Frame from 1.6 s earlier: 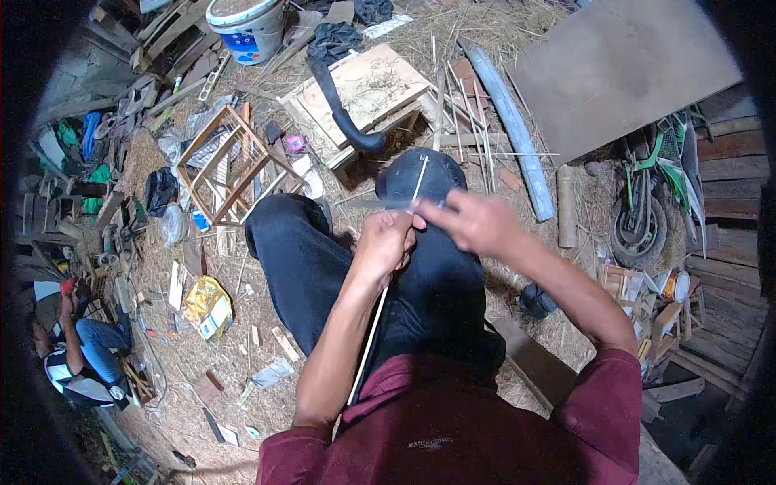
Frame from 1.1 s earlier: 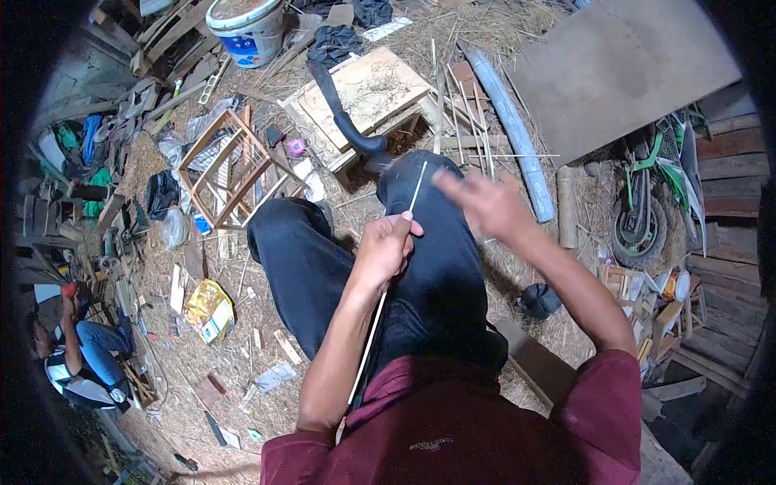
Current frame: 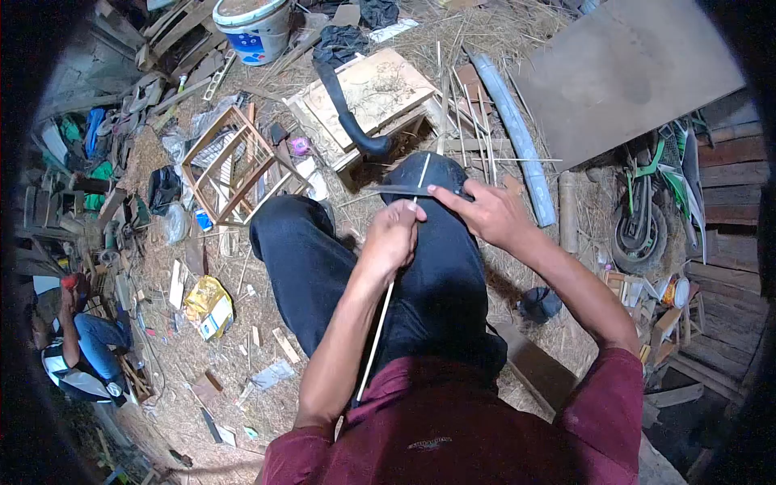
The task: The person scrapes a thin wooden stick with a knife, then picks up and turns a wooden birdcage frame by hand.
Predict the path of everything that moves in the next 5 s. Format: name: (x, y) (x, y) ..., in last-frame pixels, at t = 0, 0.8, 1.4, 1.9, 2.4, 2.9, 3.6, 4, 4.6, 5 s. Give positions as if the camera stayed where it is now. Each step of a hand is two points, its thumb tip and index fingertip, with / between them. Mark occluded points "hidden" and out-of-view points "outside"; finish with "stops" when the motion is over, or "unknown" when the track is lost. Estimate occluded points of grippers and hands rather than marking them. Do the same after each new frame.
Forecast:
thin wooden stick: (415, 201) (427, 214) (400, 242) (420, 223) (420, 214) (417, 234) (419, 220) (418, 251) (418, 259) (426, 222)
small steel knife: (424, 192) (426, 207) (430, 191) (434, 201) (432, 208) (433, 197) (431, 210) (440, 193) (439, 191) (431, 214)
left hand: (412, 200)/(422, 217) (427, 215)/(433, 234) (397, 249)/(407, 265) (417, 226)/(422, 243) (416, 219)/(419, 233) (415, 240)/(417, 257) (418, 227)/(424, 245) (417, 255)/(424, 274) (415, 266)/(418, 278) (426, 232)/(428, 242)
right hand: (463, 210)/(432, 191) (459, 232)/(436, 207) (459, 223)/(441, 193) (468, 226)/(444, 204) (464, 235)/(444, 211) (464, 226)/(445, 200) (462, 236)/(442, 212) (466, 226)/(448, 199) (469, 223)/(450, 195) (464, 236)/(441, 214)

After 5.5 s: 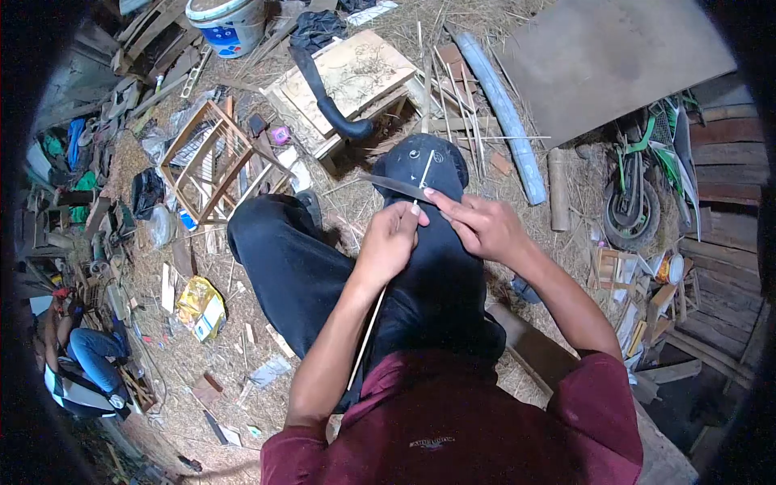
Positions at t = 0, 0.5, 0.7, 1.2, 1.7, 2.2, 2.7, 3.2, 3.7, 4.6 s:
thin wooden stick: (416, 201) (423, 206) (422, 206) (420, 208) (423, 204) (415, 219) (408, 234) (422, 211) (424, 207) (398, 217)
small steel knife: (417, 193) (424, 192) (423, 191) (422, 189) (422, 185) (421, 183) (429, 170) (422, 191) (423, 184) (472, 162)
left hand: (415, 211)/(424, 229) (423, 211)/(428, 223) (425, 209)/(429, 227) (421, 212)/(427, 231) (420, 211)/(422, 227) (414, 226)/(414, 241) (410, 243)/(414, 259) (419, 216)/(427, 237) (422, 215)/(428, 235) (392, 224)/(408, 238)
right hand: (454, 221)/(429, 196) (462, 220)/(435, 193) (462, 215)/(434, 189) (458, 220)/(434, 192) (456, 214)/(434, 181) (452, 210)/(432, 178) (456, 203)/(441, 170) (453, 214)/(433, 184) (453, 215)/(434, 184) (482, 184)/(479, 149)

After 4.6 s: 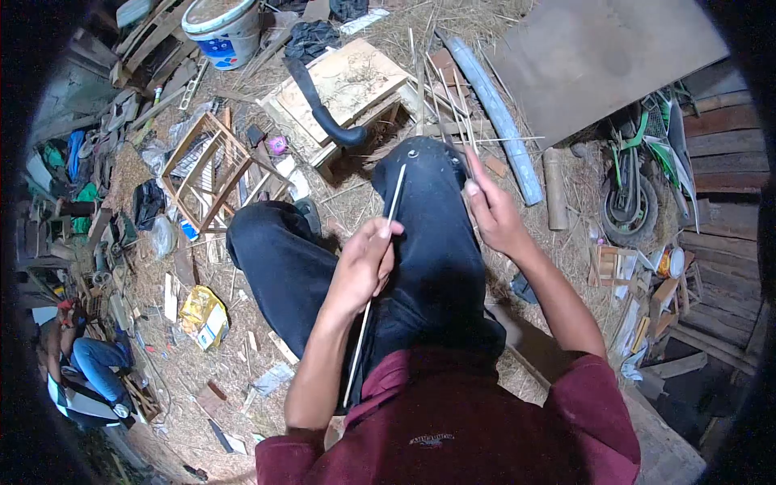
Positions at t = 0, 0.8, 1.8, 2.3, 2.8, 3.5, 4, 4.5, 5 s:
thin wooden stick: (390, 218) (406, 207) (406, 223) (405, 218) (411, 241) (409, 238) (402, 238) (412, 221) (410, 217)
small steel knife: (461, 162) (407, 195) (417, 191) (419, 197) (430, 178) (438, 171) (439, 168) (412, 210) (415, 199)
left hand: (385, 225)/(401, 238) (402, 211)/(408, 228) (406, 231)/(408, 244) (402, 229)/(405, 233) (410, 248)/(411, 257) (407, 247)/(408, 255) (403, 247)/(413, 256) (413, 227)/(409, 221) (409, 226)/(403, 228)
right hand: (472, 184)/(468, 150) (443, 222)/(414, 193) (446, 216)/(422, 185) (448, 220)/(428, 186) (456, 209)/(437, 174) (458, 202)/(446, 167) (457, 194)/(448, 157) (447, 235)/(423, 207) (449, 212)/(426, 188)

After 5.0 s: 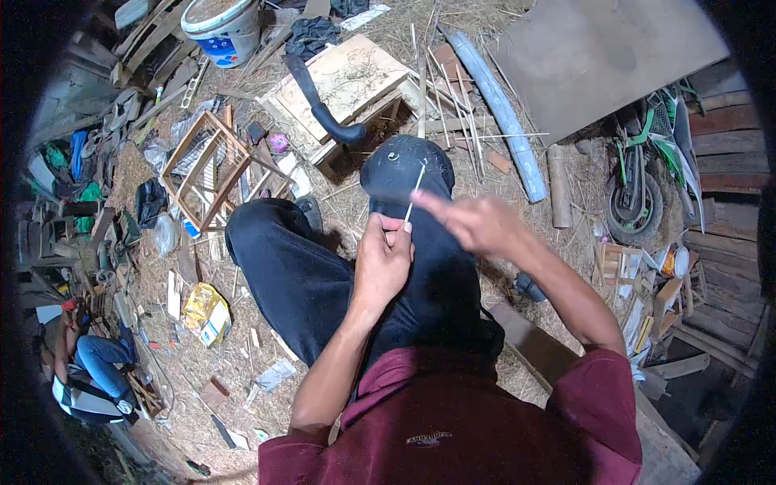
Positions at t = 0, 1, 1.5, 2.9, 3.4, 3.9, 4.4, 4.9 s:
left hand: (406, 225)/(401, 228) (402, 219)/(402, 225) (396, 221)/(397, 228) (397, 208)/(405, 219) (396, 213)/(404, 222) (395, 214)/(406, 224) stops
right hand: (447, 212)/(423, 187) (450, 221)/(417, 201) (451, 223)/(419, 207) (453, 207)/(421, 186) (446, 216)/(413, 203) (451, 216)/(417, 194) (449, 212)/(417, 191) (450, 201)/(419, 185)

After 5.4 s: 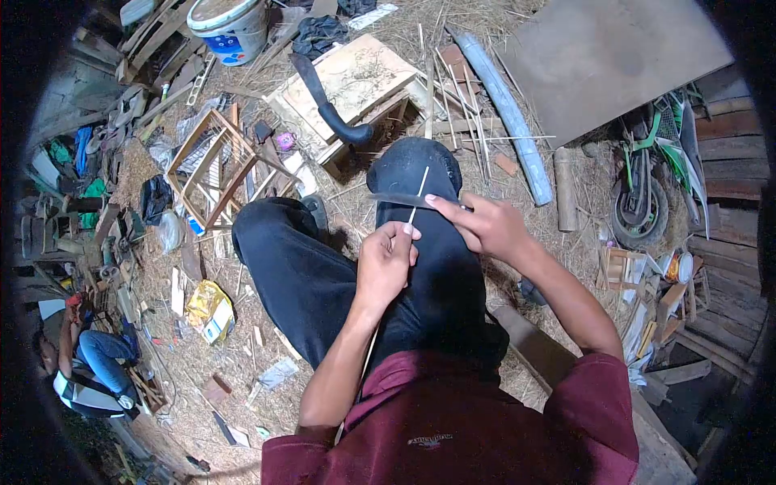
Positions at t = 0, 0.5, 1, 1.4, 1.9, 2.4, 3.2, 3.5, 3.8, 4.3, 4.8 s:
small steel knife: (421, 201) (415, 207) (441, 182) (427, 198) (423, 193) (418, 192) (440, 179) (480, 150) (426, 206) (415, 211) (412, 209)
right hand: (457, 225)/(425, 209) (453, 218)/(420, 203) (458, 199)/(450, 169) (452, 187)/(461, 197) (449, 181)/(455, 192) (443, 181)/(453, 193) (455, 169)/(458, 191) (494, 151)/(484, 175) (452, 196)/(459, 206) (440, 198)/(452, 207) (438, 199)/(451, 209)

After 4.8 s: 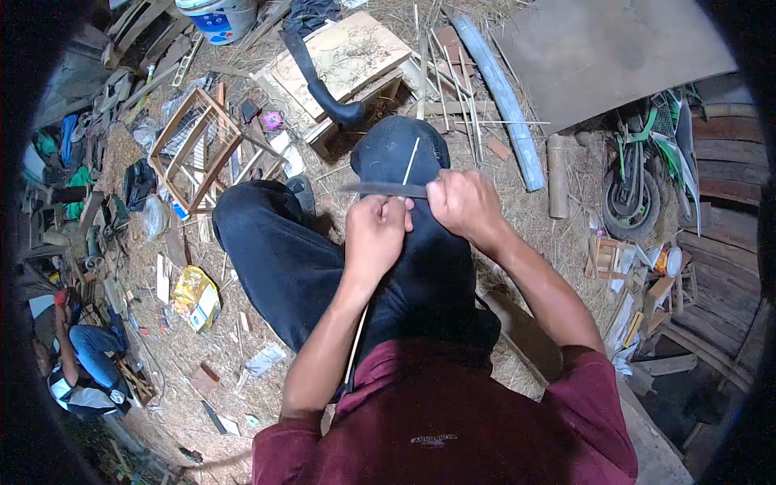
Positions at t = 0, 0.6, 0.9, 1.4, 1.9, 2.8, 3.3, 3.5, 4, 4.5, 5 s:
thin wooden stick: (401, 196) (393, 260) (393, 215) (395, 208) (385, 225) (398, 198) (395, 204) (400, 204) (398, 210) stops
small steel knife: (406, 190) (420, 178) (475, 129) (395, 201) (405, 167) (412, 170) (421, 143) (401, 188) (397, 204) (411, 174) (404, 194)
left hand: (399, 197)/(407, 212) (391, 266)/(399, 279) (386, 220)/(401, 230) (394, 214)/(402, 220) (383, 231)/(390, 240) (389, 205)/(398, 211) (385, 208)/(397, 217) (394, 211)/(407, 219) (397, 213)/(405, 222) (395, 221)/(403, 229) (399, 222)/(406, 231)
right hand: (434, 181)/(447, 192) (445, 171)/(452, 184) (482, 147)/(471, 160) (444, 222)/(405, 208) (450, 194)/(416, 170) (458, 194)/(426, 169) (463, 172)/(432, 147) (446, 207)/(408, 189) (451, 217)/(414, 200) (454, 204)/(417, 188) (450, 217)/(411, 205)

